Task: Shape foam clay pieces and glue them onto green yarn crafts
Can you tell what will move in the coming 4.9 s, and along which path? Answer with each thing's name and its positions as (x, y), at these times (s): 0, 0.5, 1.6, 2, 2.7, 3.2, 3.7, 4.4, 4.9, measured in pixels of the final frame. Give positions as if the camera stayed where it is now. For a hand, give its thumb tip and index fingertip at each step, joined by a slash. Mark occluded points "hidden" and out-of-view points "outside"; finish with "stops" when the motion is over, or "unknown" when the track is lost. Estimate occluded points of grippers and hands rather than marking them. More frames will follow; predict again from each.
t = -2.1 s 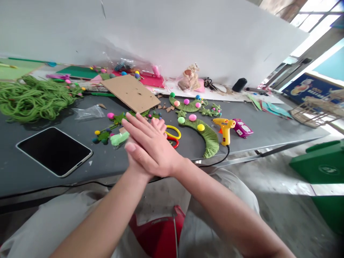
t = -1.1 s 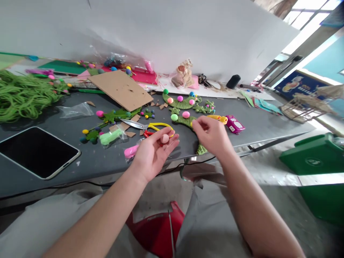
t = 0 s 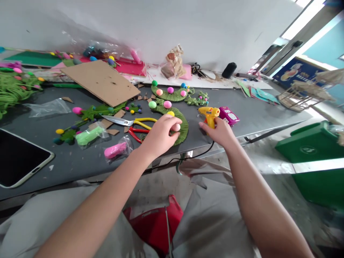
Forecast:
pale pink clay ball: (176, 127) (174, 126) (180, 128) (182, 128) (187, 127) (187, 128) (191, 123) stops
yellow hot glue gun: (210, 115) (213, 124) (213, 124) (217, 127) (217, 125) (217, 126) (217, 120) (212, 118) (203, 115)
left hand: (177, 133)/(182, 128) (175, 131)/(179, 124) (182, 134)/(184, 129) (184, 133)/(185, 127) (188, 131)/(189, 127) (188, 131)/(190, 125) (178, 146)/(173, 134) (171, 131)/(170, 131) (55, 125)/(63, 123)
right hand: (203, 124)/(210, 126) (207, 134)/(213, 133) (213, 135)/(214, 134) (209, 136)/(217, 136) (210, 133)/(219, 135) (210, 133)/(218, 135) (212, 127)/(216, 126) (205, 123)/(212, 126) (198, 117)/(199, 112)

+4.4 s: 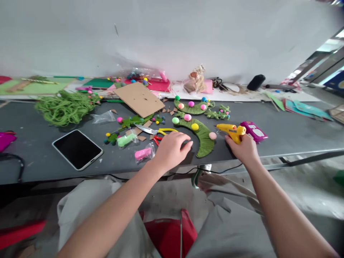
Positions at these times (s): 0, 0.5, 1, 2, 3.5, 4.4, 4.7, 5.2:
yellow hot glue gun: (234, 132) (224, 131) stops
clear bag of magenta clay: (84, 89) (84, 89) (84, 89) hidden (152, 137) (151, 135) (152, 141) (148, 141)
left hand: (190, 142)/(189, 141) (109, 130)/(113, 129) (100, 121)/(106, 123) unknown
right hand: (225, 137)/(233, 140) (216, 132)/(217, 127) (148, 126)/(146, 130) (148, 132)/(154, 140) (147, 131)/(155, 136) (150, 134)/(150, 139) (152, 139)/(154, 141) (137, 151)/(144, 146)

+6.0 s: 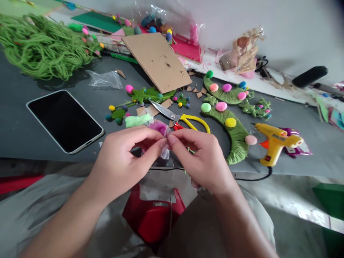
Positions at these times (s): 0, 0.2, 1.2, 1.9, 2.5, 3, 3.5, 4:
clear bag of magenta clay: (160, 131) (166, 137) (161, 138) (167, 138) (166, 135) (166, 137) (166, 137) (159, 135)
left hand: (164, 142)/(164, 146) (160, 139)/(157, 146) (156, 140)/(168, 125) (164, 146)/(177, 132) (161, 142)/(170, 125) (162, 143)/(173, 130) (161, 143)/(173, 132) (157, 139)/(164, 124)
right hand: (169, 141)/(164, 147) (174, 138)/(172, 145) (172, 144)/(176, 142) (173, 141)/(169, 142) (178, 129)/(181, 141) (169, 138)/(173, 145) (173, 131)/(184, 148) (198, 116)/(199, 136)

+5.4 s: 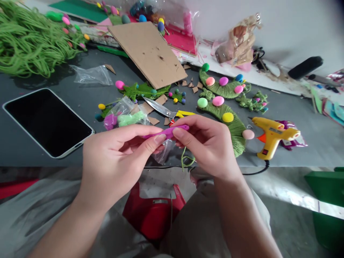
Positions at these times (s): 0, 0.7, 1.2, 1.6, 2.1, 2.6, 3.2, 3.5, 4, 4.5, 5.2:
magenta foam clay piece: (168, 133) (166, 129) (165, 142) (170, 134) (169, 133) (171, 132) (168, 135) (164, 139) (172, 128) (166, 135) (172, 137)
left hand: (164, 136)/(162, 131) (176, 141)/(169, 118) (172, 150)/(171, 141) (165, 147)/(163, 137) (176, 151)/(172, 125) (164, 141)/(164, 138) (179, 155)/(172, 125) (174, 149)/(170, 138) (164, 135)/(161, 127) (171, 147)/(166, 116) (164, 147)/(166, 129)
right hand: (171, 135)/(171, 130) (168, 142)/(169, 131) (163, 146)/(160, 134) (177, 124)/(179, 125) (165, 143)/(170, 112) (175, 126)/(180, 125) (159, 147)/(165, 113) (161, 140)/(157, 132) (186, 120)/(180, 115) (168, 141)/(165, 123) (180, 123)/(181, 126)

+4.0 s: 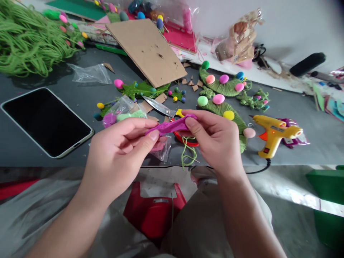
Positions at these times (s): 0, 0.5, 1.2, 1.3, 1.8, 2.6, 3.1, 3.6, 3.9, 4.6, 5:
magenta foam clay piece: (172, 126) (166, 134) (172, 136) (174, 133) (173, 133) (170, 127) (154, 129) (164, 135) (163, 134) (163, 130) (162, 134)
left hand: (163, 133)/(160, 125) (171, 146)/(166, 115) (163, 146)/(166, 128) (163, 144)/(165, 133) (168, 138)/(167, 126) (173, 155)/(171, 119) (171, 136)/(165, 116) (166, 139)/(164, 128) (165, 140)/(164, 129) (169, 138)/(164, 122) (164, 138)/(161, 124)
right hand: (186, 119)/(180, 113) (167, 140)/(164, 121) (180, 121)/(180, 125) (184, 118)/(188, 120) (186, 118)/(185, 109) (164, 135)/(168, 121) (170, 153)/(150, 119) (163, 149)/(163, 135) (166, 135)/(167, 130) (168, 128)/(167, 127) (171, 130)/(172, 127)

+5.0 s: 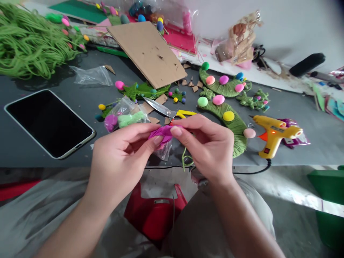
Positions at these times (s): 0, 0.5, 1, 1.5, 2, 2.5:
magenta foam clay piece: (162, 135) (158, 126) (161, 139) (168, 129) (163, 135) (172, 132)
left hand: (165, 138)/(162, 125) (164, 134)/(159, 119) (170, 148)/(159, 123) (167, 141)/(163, 117) (167, 137)/(161, 121) (168, 142)/(171, 127)
right hand: (172, 130)/(172, 128) (167, 145)/(151, 136) (156, 144)/(161, 144) (172, 134)/(168, 125) (159, 152)/(157, 119) (187, 120)/(185, 115)

